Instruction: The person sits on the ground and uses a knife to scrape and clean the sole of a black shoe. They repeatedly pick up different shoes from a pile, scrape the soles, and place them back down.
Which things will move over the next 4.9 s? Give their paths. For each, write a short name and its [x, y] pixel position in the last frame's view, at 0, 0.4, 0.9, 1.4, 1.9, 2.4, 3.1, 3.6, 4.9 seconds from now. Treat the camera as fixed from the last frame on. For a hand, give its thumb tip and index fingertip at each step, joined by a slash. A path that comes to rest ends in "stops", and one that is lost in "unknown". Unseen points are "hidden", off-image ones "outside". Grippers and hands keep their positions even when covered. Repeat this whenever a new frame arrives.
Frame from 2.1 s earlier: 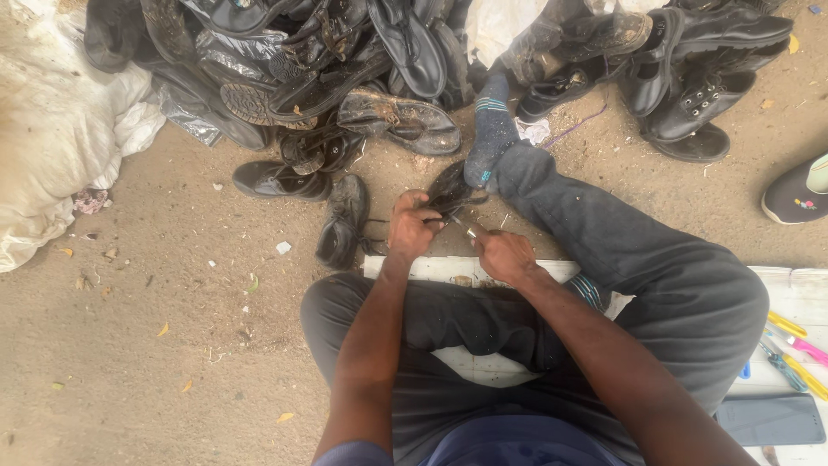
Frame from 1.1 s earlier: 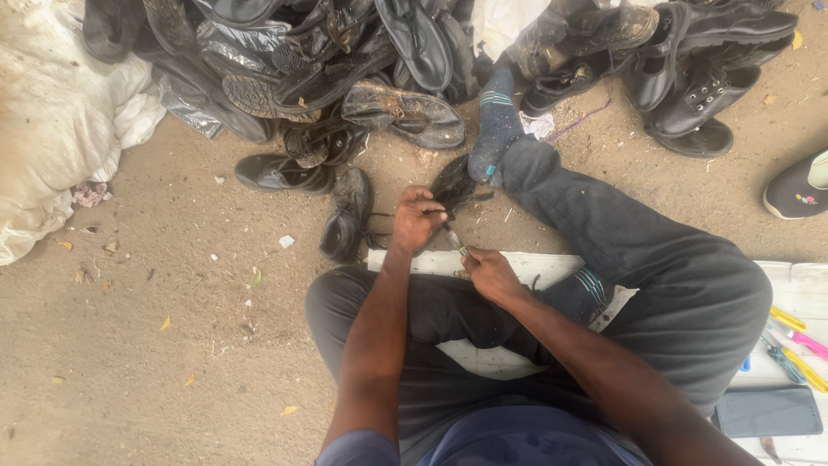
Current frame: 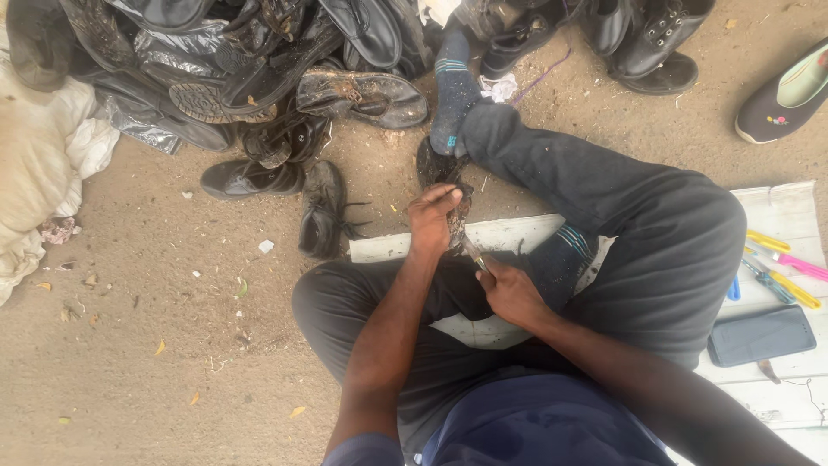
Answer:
knife with yellow-banded handle: [475, 255] [481, 264] [477, 263] [472, 257] [492, 262] [488, 263] [479, 261] [467, 209] [449, 221]
black leather shoe (upper): [445, 188] [448, 183] [448, 178] [446, 189] [453, 189] [456, 188] [446, 189] [386, 220] [387, 217]
left hand: [457, 194]/[455, 186] [458, 186]/[456, 180] [458, 178]/[460, 173] [457, 250]/[459, 239] [480, 240]/[473, 228] [483, 235]/[478, 221] [455, 237]/[463, 236] [439, 193]/[437, 189] [415, 182]/[410, 186]
right hand: [480, 274]/[480, 264] [486, 287]/[486, 278] [481, 288]/[471, 286] [475, 270]/[467, 270] [495, 278]/[488, 283] [489, 281]/[482, 277] [485, 277]/[478, 280] [468, 218]/[477, 223] [452, 237]/[457, 230]

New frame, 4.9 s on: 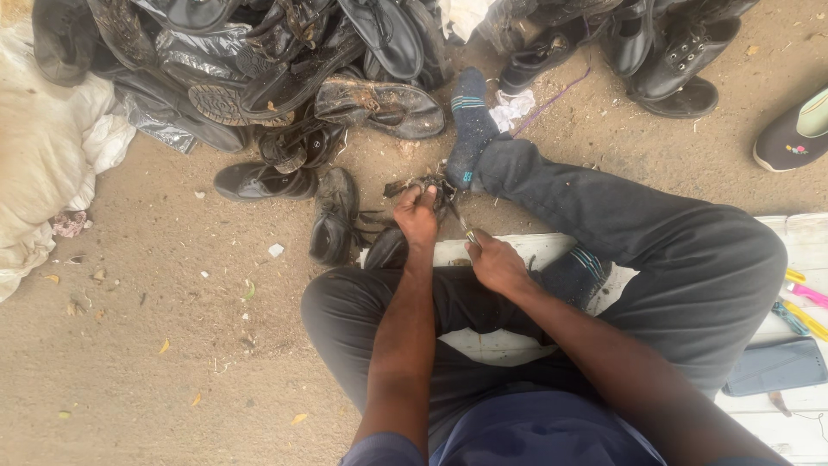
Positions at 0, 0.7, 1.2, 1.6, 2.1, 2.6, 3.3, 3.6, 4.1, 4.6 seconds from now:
knife with yellow-banded handle: [466, 230] [455, 252] [468, 239] [459, 227] [455, 231] [444, 244] [456, 269] [474, 243] [483, 266] [483, 266]
black leather shoe (upper): [404, 223] [404, 219] [422, 202] [417, 195] [423, 196] [411, 197] [415, 200] [439, 213] [457, 207] [451, 204]
black stitched shoe sole: hidden hidden hidden hidden hidden [443, 197] [445, 198] [457, 234] [473, 219] [473, 211]
left hand: [433, 189]/[429, 193] [430, 187]/[426, 195] [445, 208]/[437, 204] [438, 203]/[436, 200] [437, 203]/[434, 201] [421, 199]/[413, 197] [432, 233]/[425, 224] [465, 219]/[457, 216] [462, 202]/[464, 199] [450, 194]/[453, 200]
right hand: [469, 247]/[474, 240] [456, 266]/[461, 259] [469, 254]/[474, 246] [462, 243]/[466, 242] [454, 239]/[460, 236] [451, 263]/[455, 262] [460, 279]/[467, 285] [476, 249]/[476, 249] [480, 275]/[485, 275] [480, 278]/[476, 270]

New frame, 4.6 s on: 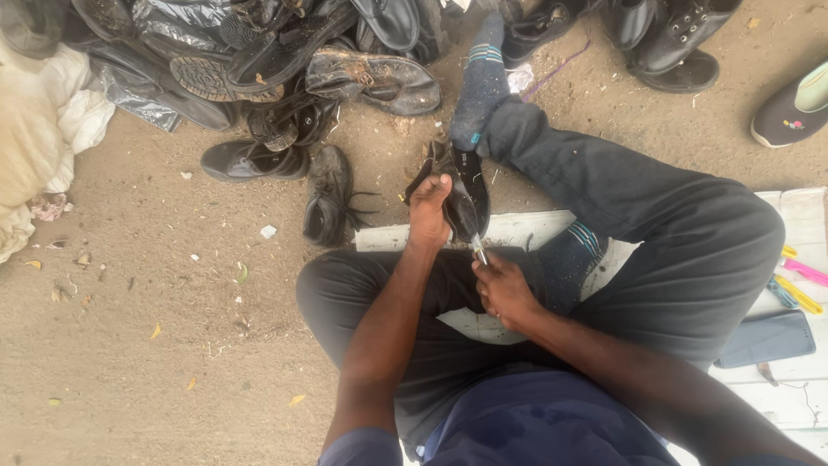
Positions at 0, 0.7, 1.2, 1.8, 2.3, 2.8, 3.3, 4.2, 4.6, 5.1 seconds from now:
knife with yellow-banded handle: [480, 251] [487, 245] [478, 257] [481, 213] [459, 230] [492, 234] [483, 221] [477, 191] [514, 178] outside
black leather shoe (upper): [446, 188] [436, 174] [437, 171] [420, 185] [411, 202] [326, 224] [429, 189] [461, 210] [487, 249] hidden
black stitched shoe sole: [472, 194] [472, 195] [473, 195] [466, 204] [465, 189] [465, 189] [465, 189] [465, 189] [465, 189] [444, 191]
left hand: [445, 177]/[448, 184] [446, 176]/[445, 183] [444, 177]/[444, 187] [425, 199]/[418, 199] [421, 207]/[413, 206] [362, 227]/[342, 214] [448, 200]/[431, 189] [461, 244]/[457, 226] [465, 270]/[448, 244] [441, 219]/[415, 203]
right hand: [477, 264]/[473, 256] [480, 272]/[485, 263] [470, 285]/[474, 282] [488, 237]/[490, 217] [468, 241]/[462, 225] [512, 259]/[506, 245] [497, 237]/[495, 221] [478, 214]/[477, 204] [507, 222]/[508, 194] [685, 30]/[696, 22]

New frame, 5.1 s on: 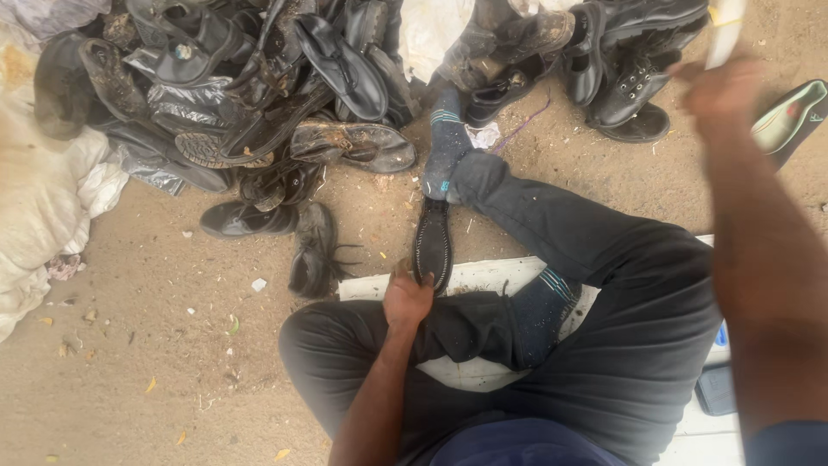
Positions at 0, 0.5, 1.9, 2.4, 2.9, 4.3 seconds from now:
knife with yellow-banded handle: [726, 28] [645, 45] [510, 232] [497, 236] [484, 246] [440, 252]
black stitched shoe sole: [432, 246] [436, 255] outside hidden hidden hidden
dusty black lace-up shoe (upper): [313, 250] [313, 250] [313, 250] [335, 246] [425, 226] [420, 219]
left hand: [430, 272]/[406, 258] [434, 276]/[411, 265] [93, 245]/[132, 237] [343, 271]/[327, 259] [419, 251]/[414, 245] [417, 253]/[416, 250]
right hand: [643, 99]/[654, 92] [603, 88]/[616, 86] [502, 265]/[521, 272] [497, 259]/[511, 268] [494, 263]/[504, 278] [448, 263]/[447, 251]

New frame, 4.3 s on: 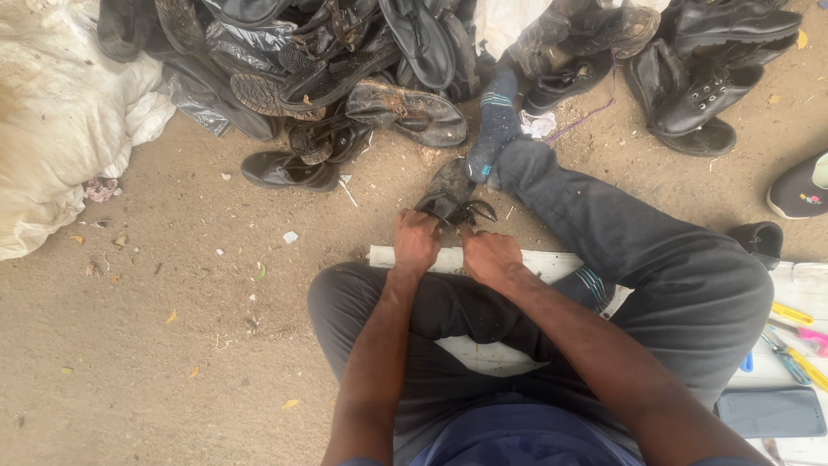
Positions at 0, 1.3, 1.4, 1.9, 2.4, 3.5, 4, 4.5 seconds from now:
knife with yellow-banded handle: [463, 233] [484, 257] [493, 264] [512, 285] [506, 272] [494, 257] [485, 223] [486, 226]
dusty black lace-up shoe (upper): [448, 197] [471, 204] [474, 205] [489, 212] [496, 213] [449, 225] [452, 217] [457, 220]
left hand: [439, 231]/[438, 228] [479, 236]/[477, 227] [482, 232]/[479, 225] [502, 230]/[500, 220] [505, 218]/[507, 213] [484, 208]/[474, 199] [472, 198]/[465, 193] [462, 189]/[460, 185]
right hand: [470, 245]/[471, 233] [485, 261]/[480, 275] [493, 270]/[489, 278] [512, 306]/[513, 300] [503, 280]/[497, 290] [499, 270]/[501, 272] [489, 234]/[492, 232] [491, 242]/[494, 234]

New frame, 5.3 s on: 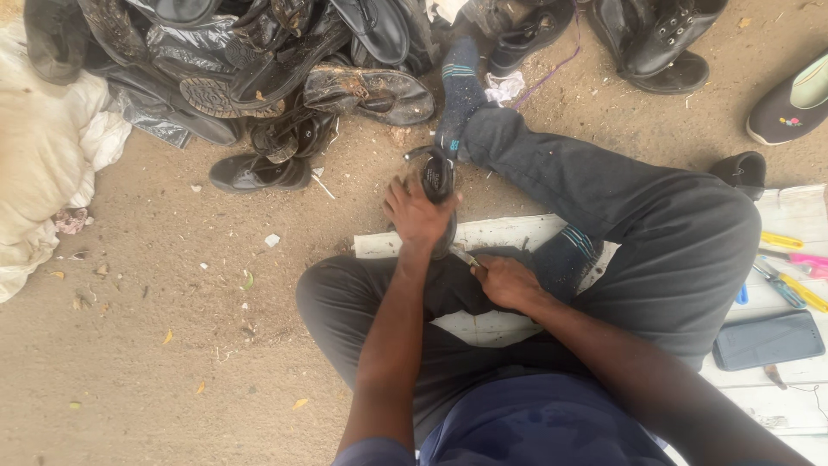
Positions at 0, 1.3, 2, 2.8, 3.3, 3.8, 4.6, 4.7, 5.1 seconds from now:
knife with yellow-banded handle: [468, 260] [473, 220] [462, 246] [451, 207] [460, 227] [490, 224] [456, 198] [459, 206] outside
dusty black lace-up shoe (upper): [436, 197] [428, 184] [407, 208] [406, 224] [399, 238] [366, 192] [437, 231] [443, 236] [782, 10]
black shoe sole with white stitching: hidden [461, 188] [455, 196] [446, 194] [444, 189] [453, 189] stops
left hand: [441, 191]/[406, 174] [429, 183]/[427, 186] [428, 184]/[404, 167] [427, 190]/[419, 193] [431, 202]/[423, 203] [355, 169]/[332, 169] [442, 231]/[385, 187] [458, 247]/[416, 199] [412, 221]/[394, 210]
right hand: [473, 269]/[478, 273] [475, 252]/[483, 245] [472, 261]/[477, 245] [465, 221]/[462, 207] [472, 233]/[466, 231] [498, 233]/[498, 227] [459, 244]/[468, 193] [460, 260]/[463, 217] [572, 167]/[598, 146]

